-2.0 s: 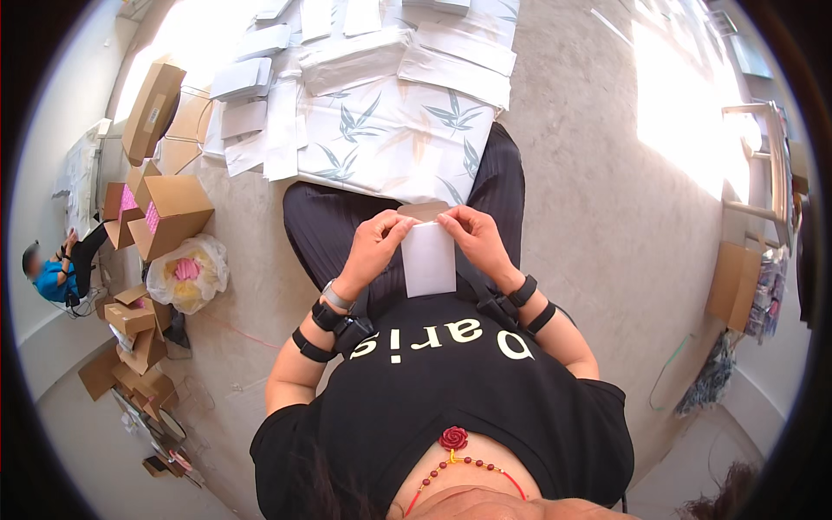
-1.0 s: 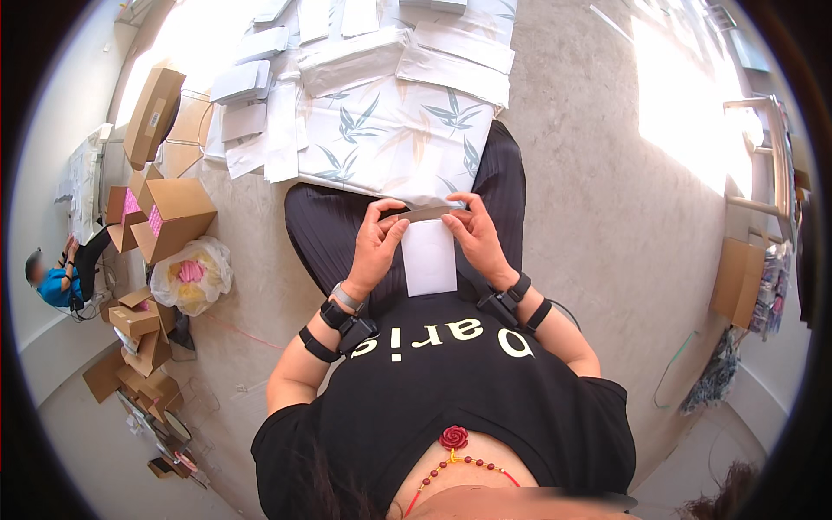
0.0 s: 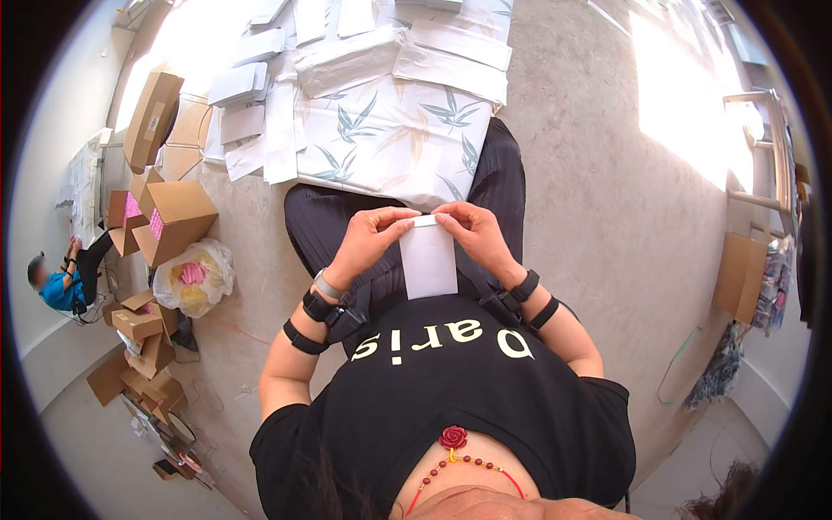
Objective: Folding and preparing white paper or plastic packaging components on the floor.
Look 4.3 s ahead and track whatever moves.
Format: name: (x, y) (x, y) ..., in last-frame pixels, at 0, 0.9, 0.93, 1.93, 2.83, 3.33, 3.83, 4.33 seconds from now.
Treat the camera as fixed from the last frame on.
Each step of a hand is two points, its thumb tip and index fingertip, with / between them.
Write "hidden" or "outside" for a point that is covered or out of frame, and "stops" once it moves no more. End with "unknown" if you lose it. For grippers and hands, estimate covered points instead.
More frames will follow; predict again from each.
small white cardboard box: (429, 257) (428, 262) (428, 262) (431, 267) (469, 18) outside stops
left hand: (410, 223)/(417, 215) (414, 229)/(419, 225) (415, 229)/(420, 225) (412, 250)/(420, 231) (373, 214)/(362, 190) (362, 203)/(353, 186) (392, 103)/(381, 87) (412, 78)/(398, 73)
right hand: (440, 219)/(435, 216) (439, 225)/(436, 223) (439, 225)/(436, 223) (445, 238)/(441, 230) (477, 37)/(493, 24) (457, 5)/(476, 3) (456, 81)/(456, 70) (452, 108)/(456, 88)

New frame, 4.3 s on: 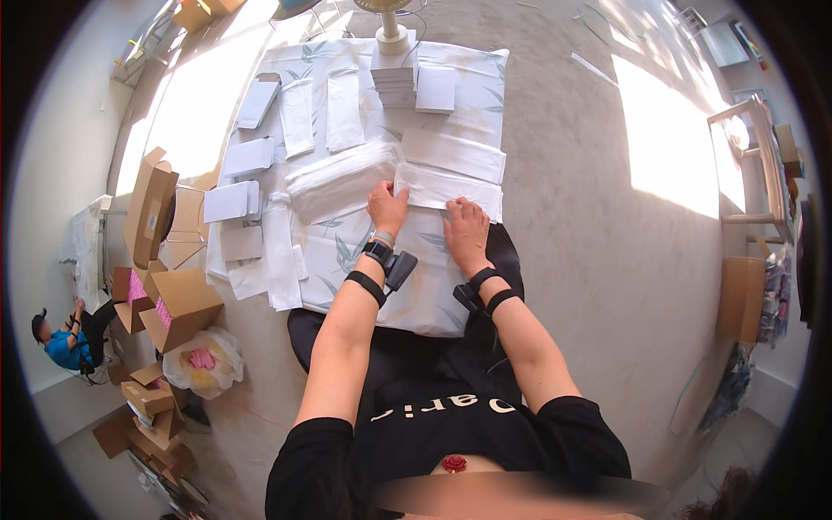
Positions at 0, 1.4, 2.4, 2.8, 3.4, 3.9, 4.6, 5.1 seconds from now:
stack of long white sleeves: (447, 191) (372, 238) stops
long thin white sleeve: hidden hidden (403, 224) (368, 228) (357, 276) (382, 281) stops
left hand: (407, 192)/(393, 185) (330, 253)/(321, 254) (405, 235)/(402, 234) (362, 238)/(364, 234) (390, 281)/(387, 279) (435, 291)/(428, 280) stops
right hand: (448, 224)/(452, 204) (420, 260)/(418, 235) (423, 261)/(422, 235) (423, 261)/(421, 234) (419, 286)/(412, 269) (443, 283)/(436, 268) (443, 281)/(437, 271) (445, 283)/(437, 275)

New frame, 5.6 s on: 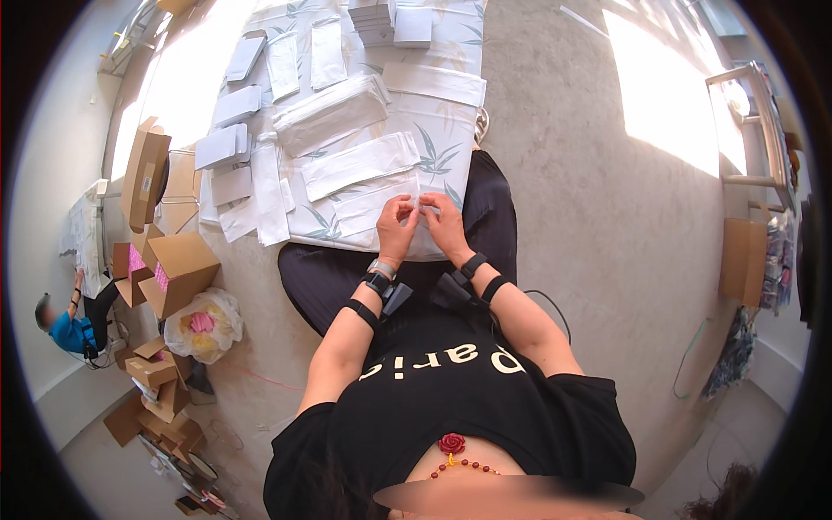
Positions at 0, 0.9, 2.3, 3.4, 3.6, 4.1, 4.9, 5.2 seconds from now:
long thin white sleeve: (372, 208) (372, 208) (345, 217) (364, 204) (370, 205) (405, 199) (416, 197) (420, 197)
left hand: (416, 210)/(411, 206) (417, 206)/(416, 202) (252, 252)/(251, 246) (368, 195)/(361, 187) (417, 204)/(408, 190) (376, 233)/(354, 212) (376, 226)/(359, 208) (379, 226)/(364, 206)
right hand: (427, 209)/(423, 198) (425, 203)/(425, 198) (444, 203)/(450, 202) (369, 175)/(379, 172) (410, 175)/(414, 172) (459, 175)/(459, 175) (477, 180)/(479, 180) (483, 179)/(485, 178)

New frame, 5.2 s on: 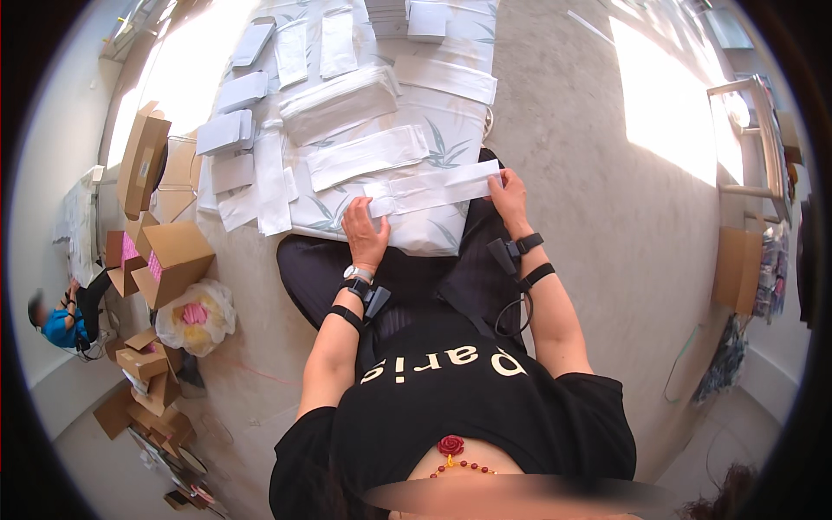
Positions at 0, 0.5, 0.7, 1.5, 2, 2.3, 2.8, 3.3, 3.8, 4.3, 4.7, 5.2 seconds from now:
left hand: (383, 219)/(370, 198) (385, 214)/(368, 198) (382, 206)/(365, 202) (366, 206)/(361, 207) (355, 207)/(345, 208) (368, 210)/(351, 193) (384, 217)/(370, 191) (382, 214)/(377, 209) (337, 214)/(336, 213) (345, 211)/(353, 198) (350, 210)/(359, 197) (363, 206)/(371, 198)
right hand: (490, 176)/(492, 176) (495, 177)/(496, 178) (494, 179)/(494, 179) (489, 179)/(489, 179) (480, 180)/(484, 174) (482, 181)/(487, 171) (414, 200)/(405, 190) (398, 211)/(390, 198) (396, 211)/(386, 195) (388, 212)/(380, 190) (387, 212)/(381, 189) (409, 207)/(402, 185)

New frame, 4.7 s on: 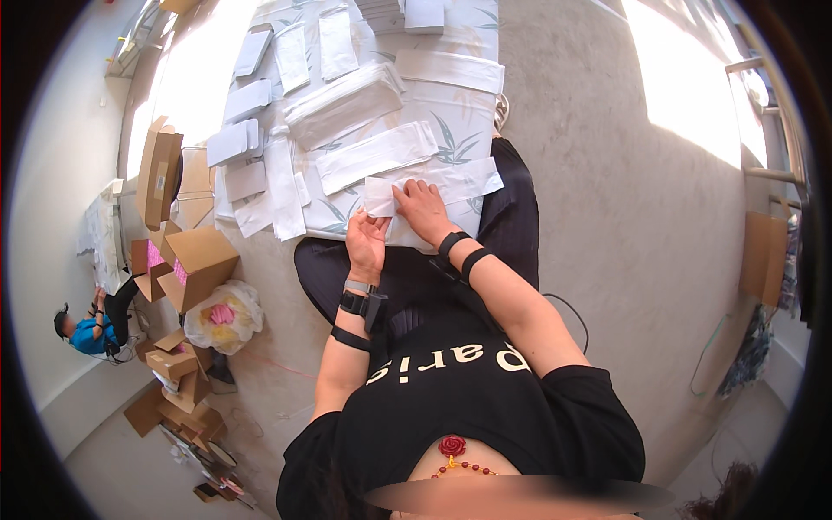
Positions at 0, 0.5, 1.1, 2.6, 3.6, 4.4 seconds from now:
left hand: (362, 212)/(371, 198) (376, 207)/(384, 198) (401, 206)/(405, 196) (390, 198)/(384, 200) (410, 197)/(401, 178) (411, 152)/(407, 153)
right hand: (401, 211)/(393, 187) (423, 205)/(415, 183) (443, 188)/(448, 188) (444, 186)/(449, 177) unknown

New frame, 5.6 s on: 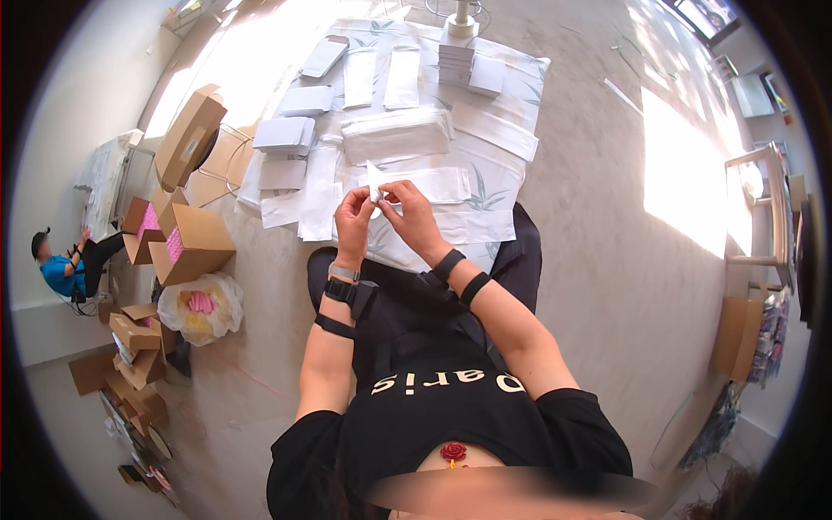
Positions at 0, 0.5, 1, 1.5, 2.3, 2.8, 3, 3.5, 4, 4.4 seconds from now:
long thin white sleeve: (377, 181) (366, 200) (366, 200) (391, 187) (394, 226) stops
left hand: (372, 199)/(373, 191) (370, 220)/(362, 209) (370, 218)/(368, 212) (393, 210)/(391, 205) (317, 228)/(316, 233) (386, 236)/(354, 228) (384, 236)/(356, 227) (385, 241)/(360, 233) (381, 239)/(362, 235) (381, 238)/(367, 235)
right hand: (382, 204)/(382, 189) (375, 217)/(372, 200) (378, 219)/(377, 199) (407, 199)/(402, 194) (465, 231)/(465, 232) stops

